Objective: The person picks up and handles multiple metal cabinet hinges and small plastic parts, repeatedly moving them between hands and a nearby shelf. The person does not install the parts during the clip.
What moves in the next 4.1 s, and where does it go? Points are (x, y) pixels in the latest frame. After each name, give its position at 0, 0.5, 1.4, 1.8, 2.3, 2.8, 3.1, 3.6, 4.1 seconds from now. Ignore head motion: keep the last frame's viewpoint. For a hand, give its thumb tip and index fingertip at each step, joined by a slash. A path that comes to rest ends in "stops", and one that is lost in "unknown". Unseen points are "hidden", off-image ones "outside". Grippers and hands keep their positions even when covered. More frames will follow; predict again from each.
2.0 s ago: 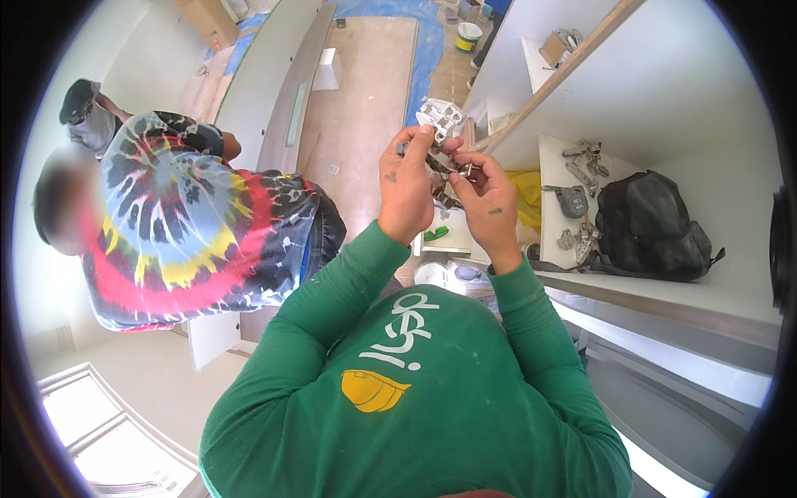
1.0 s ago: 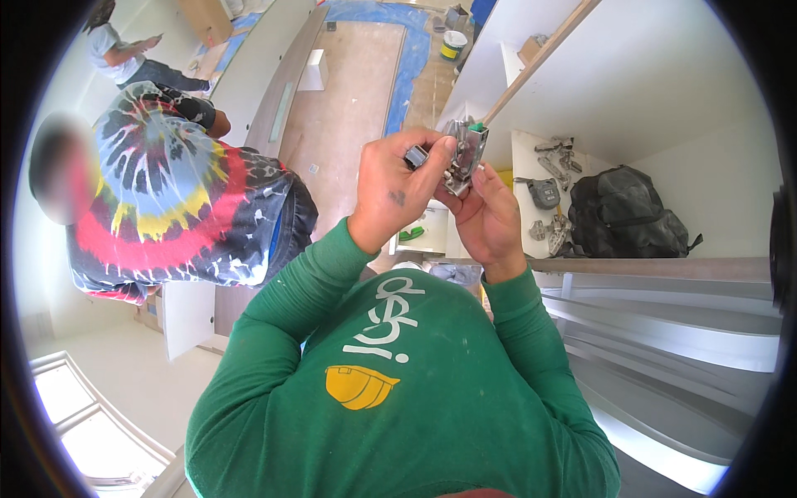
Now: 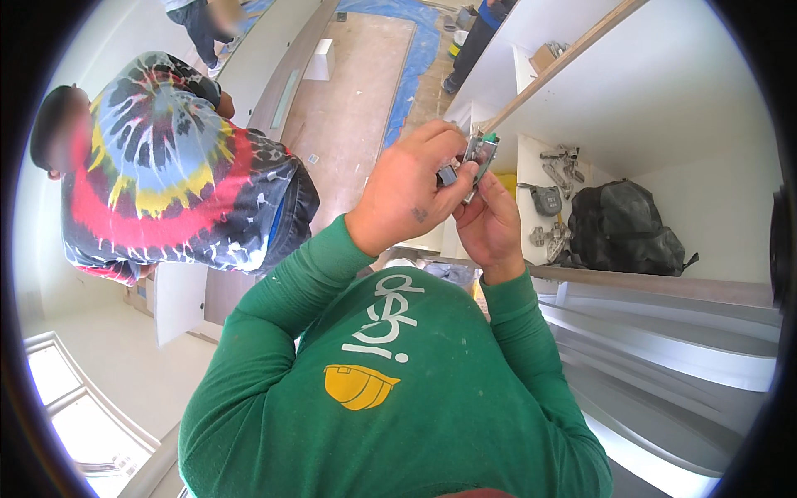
metal cabinet hinge: (453, 168) (456, 170) (444, 161) (444, 159) (444, 167) (439, 171) (438, 174) (444, 192) (451, 212)
metal hinge with green tip: (481, 162) (480, 152) (471, 152) (468, 149) (469, 151) (463, 159) (463, 161) (465, 178) (471, 191)
left hand: (468, 168)/(463, 154) (482, 180)/(455, 158) (484, 175)/(456, 135) (480, 174)/(459, 128) (473, 177)/(457, 134) (475, 179)/(449, 149) (473, 182)/(446, 157) (474, 195)/(450, 171) (479, 210)/(456, 187)
right hand: (487, 174)/(466, 153) (488, 171)/(460, 162) (479, 183)/(461, 167) (479, 182)/(461, 167) (479, 184)/(462, 171) (471, 191)/(458, 173) (470, 194)/(459, 175) (469, 205)/(454, 186) (468, 214)/(445, 189)

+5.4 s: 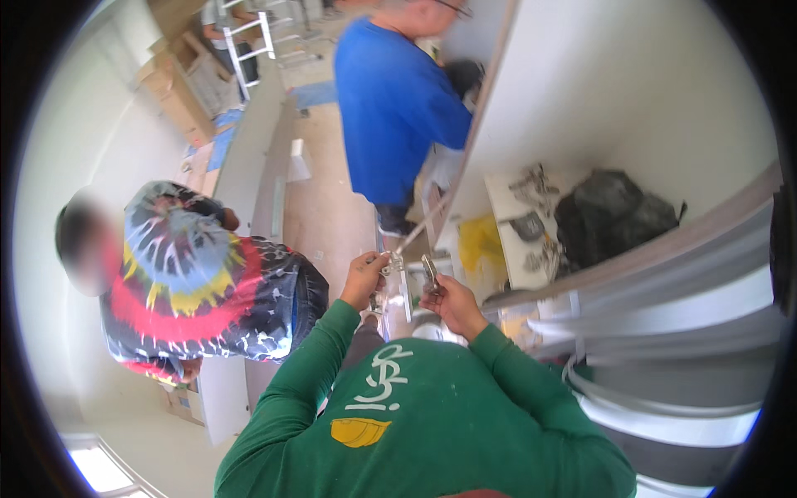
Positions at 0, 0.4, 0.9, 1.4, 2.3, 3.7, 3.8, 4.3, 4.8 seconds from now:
metal cabinet hinge: (384, 271) (449, 242) (434, 263) (417, 285) (426, 251) (406, 237) (409, 240) (407, 265) (404, 256)
metal hinge with green tip: (431, 275) (447, 310) (473, 322) (452, 284) (454, 275) (456, 244) (455, 247) (417, 265) (412, 255)
left hand: (387, 254)/(388, 265) (451, 240)/(442, 239) (505, 185)/(503, 192) (405, 256)/(417, 258) (416, 230)/(431, 228) (419, 218)/(420, 231) (425, 222)/(423, 237) (417, 259)/(418, 260) (418, 254)/(417, 257)
right hand: (439, 276)/(431, 279) (451, 310)/(446, 311) (476, 324)/(471, 321) (457, 287)/(450, 286) (438, 279)/(441, 266) (439, 244)/(443, 245) (440, 247)/(443, 248) (428, 274)/(434, 272) (433, 293)/(439, 296)

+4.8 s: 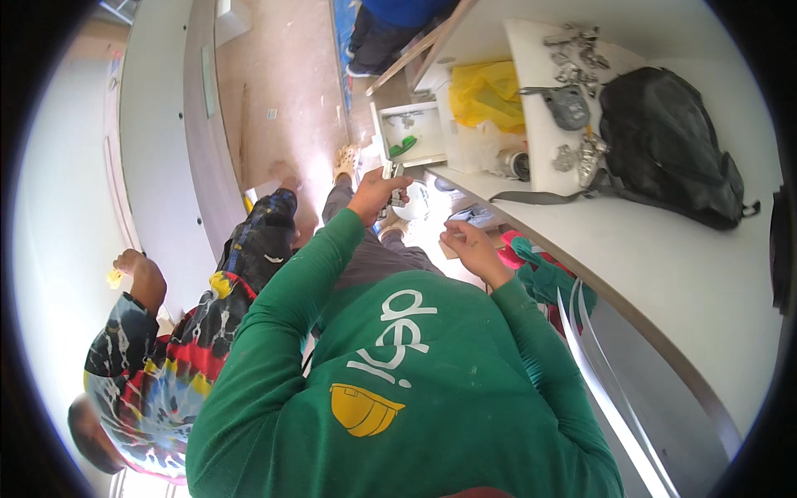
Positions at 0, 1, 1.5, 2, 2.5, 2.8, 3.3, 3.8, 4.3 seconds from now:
metal cabinet hinge: (387, 187) (367, 204) (369, 208) (365, 211) stops
metal hinge with green tip: (398, 183) (376, 204) (378, 207) (373, 210) stops
yellow plastic bag: (486, 96) (525, 96) (515, 105) stops
white drawer: hidden (449, 126) (449, 126) (453, 130) (445, 131) (419, 127) (389, 133) stops
white edge banding rolls: hidden hidden hidden hidden hidden (447, 121) (447, 121) (408, 137) (421, 136)
left hand: (408, 181)/(407, 181) (382, 202)/(380, 205) (384, 208)/(383, 210) (379, 209)/(379, 211) (377, 207)/(375, 210) (375, 208)/(373, 211) (377, 211)/(375, 214) (379, 217)/(376, 219) (377, 210)/(376, 213)
right hand: (440, 237)/(445, 225) (525, 113)/(533, 111) (452, 135)/(456, 136) (466, 132)/(462, 127) (446, 133)/(446, 133) (385, 144)/(384, 145) (357, 140)/(363, 124) (377, 159)/(394, 146) (407, 147)/(408, 134)

